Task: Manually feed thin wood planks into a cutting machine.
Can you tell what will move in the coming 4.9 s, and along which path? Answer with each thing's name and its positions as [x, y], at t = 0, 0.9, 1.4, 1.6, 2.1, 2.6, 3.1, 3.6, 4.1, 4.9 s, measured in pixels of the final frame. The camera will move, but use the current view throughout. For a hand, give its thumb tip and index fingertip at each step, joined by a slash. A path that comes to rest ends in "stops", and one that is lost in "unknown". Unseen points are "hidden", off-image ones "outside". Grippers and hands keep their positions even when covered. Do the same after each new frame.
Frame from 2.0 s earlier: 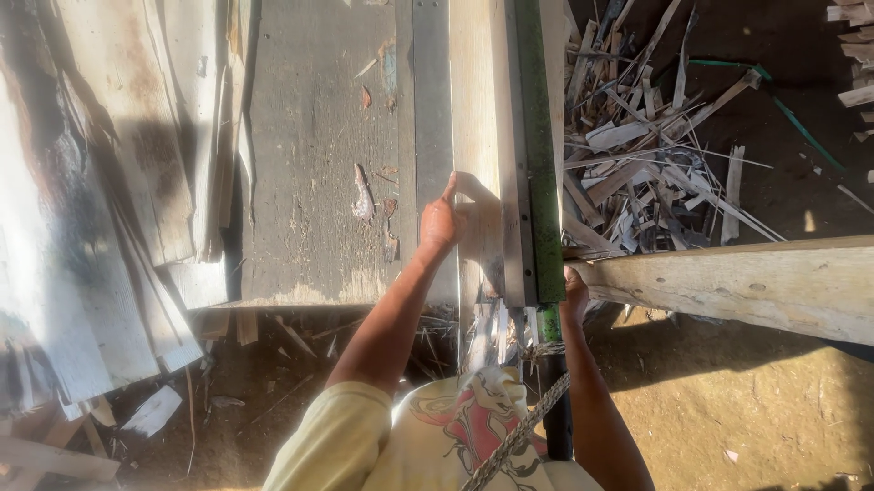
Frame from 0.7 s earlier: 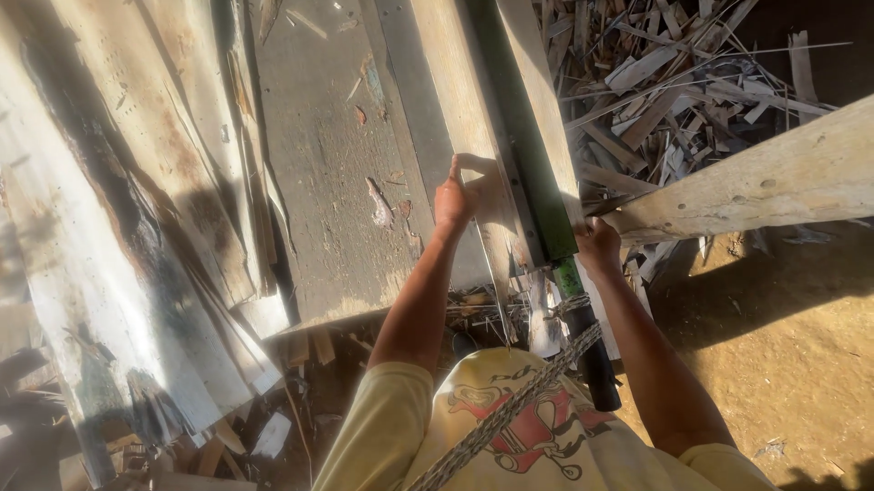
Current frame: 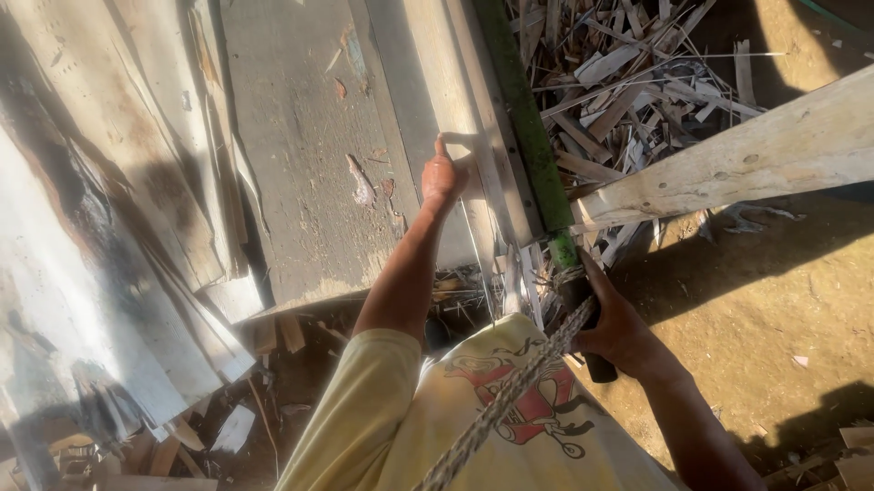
narrow pale wood plank: [445, 95] [428, 148] [442, 184] [437, 190] [266, 240] [277, 227] [277, 226] [276, 194] [322, 191] [278, 243]
green cutter blade lever with black handle: [533, 150] [538, 181] [565, 204] [565, 204] [551, 194] [538, 204] [565, 215] [520, 169] [522, 190] [526, 193]
left hand: [459, 161]/[437, 130] [426, 184]/[428, 173] [438, 206]/[439, 205] [414, 206]/[412, 196] [332, 230]/[348, 219] [360, 209]/[358, 206] [356, 196]/[365, 197] [395, 161]/[390, 158] [387, 252]/[381, 248] [282, 288]/[284, 282]
right hand: [556, 334]/[579, 250] [559, 311]/[571, 272] [462, 311]/[460, 279] [489, 294]/[492, 257] [600, 278]/[586, 251] [555, 327]/[563, 285] [581, 355]/[585, 296] [536, 297]/[550, 265] [540, 332]/[554, 302] [544, 337]/[555, 302]

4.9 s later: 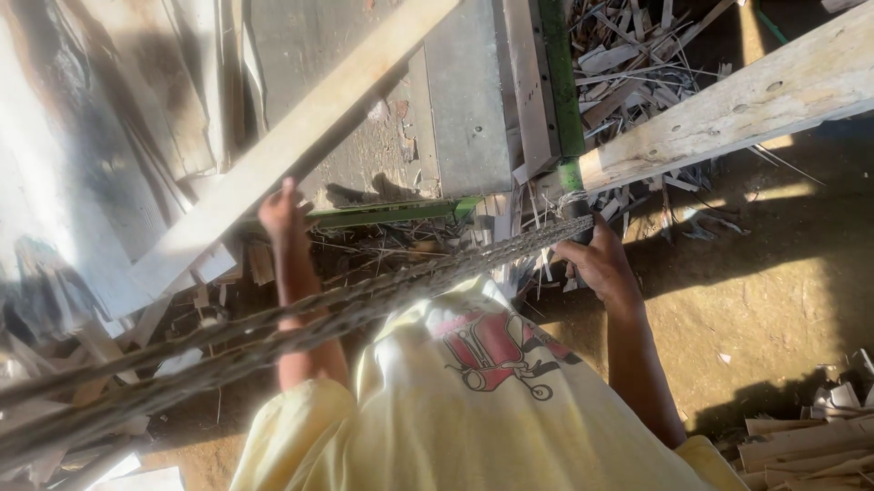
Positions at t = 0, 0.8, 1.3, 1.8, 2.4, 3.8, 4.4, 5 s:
narrow pale wood plank: [300, 136] [271, 117] [281, 125] [243, 129] [323, 114] [492, 50] [489, 68] [450, 87]
green cutter blade lever with black handle: [564, 109] [561, 109] [574, 123] [570, 120] [581, 96] [564, 89] [545, 102] [539, 105]
left hand: [295, 181]/[294, 182] [281, 125]/[258, 119] [276, 137]/[251, 135] [258, 147]/[239, 135] [315, 111]/[310, 107] [488, 156]/[476, 119] [482, 143]/[469, 106] [446, 191]/[443, 193]
right hand: [557, 243]/[568, 218] [551, 239]/[569, 214] [570, 242]/[580, 215] [568, 239]/[569, 213] [497, 255]/[492, 241] [555, 232]/[573, 198] [537, 236]/[552, 211] [533, 238]/[539, 219]

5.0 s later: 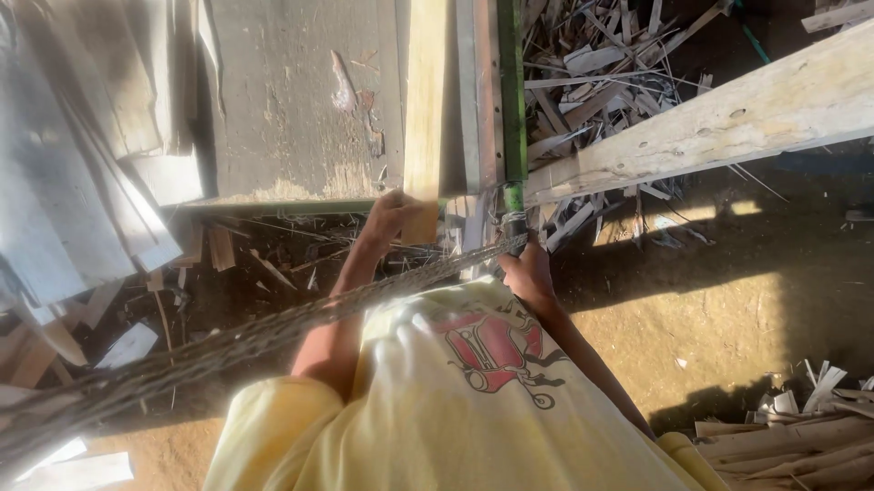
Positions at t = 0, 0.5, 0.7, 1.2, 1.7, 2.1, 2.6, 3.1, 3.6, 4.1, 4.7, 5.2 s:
narrow pale wood plank: [426, 95] [361, 94] [354, 94] [303, 82] [250, 74] stops
green cutter blade lever with black handle: [513, 123] [526, 118] [529, 123] [535, 101] stops
wide wood plank with dark stain: hidden hidden hidden hidden [481, 159] [492, 99] [488, 109] [565, 100] [696, 66] [449, 5] [398, 54] [402, 75]
left hand: [417, 203]/[414, 204] [386, 209]/[385, 216] [379, 211]/[378, 217] [370, 187]/[347, 168] [401, 151]/[377, 131] [413, 156]/[388, 135] [415, 163]/[392, 143] [421, 166]/[396, 145] [579, 113]/[558, 59] [428, 60]/[428, 36] [385, 148]/[394, 150] [385, 141]/[394, 136]
right hand: [501, 256]/[509, 237] [507, 258]/[520, 239] [512, 256]/[523, 237] [491, 259]/[492, 251] [464, 246]/[477, 233] [456, 216]/[468, 202] [471, 234]/[483, 218] [539, 230]/[545, 222] [616, 235]/[620, 225] [588, 182]/[571, 164] [482, 269]/[476, 259] [420, 274]/[413, 251]

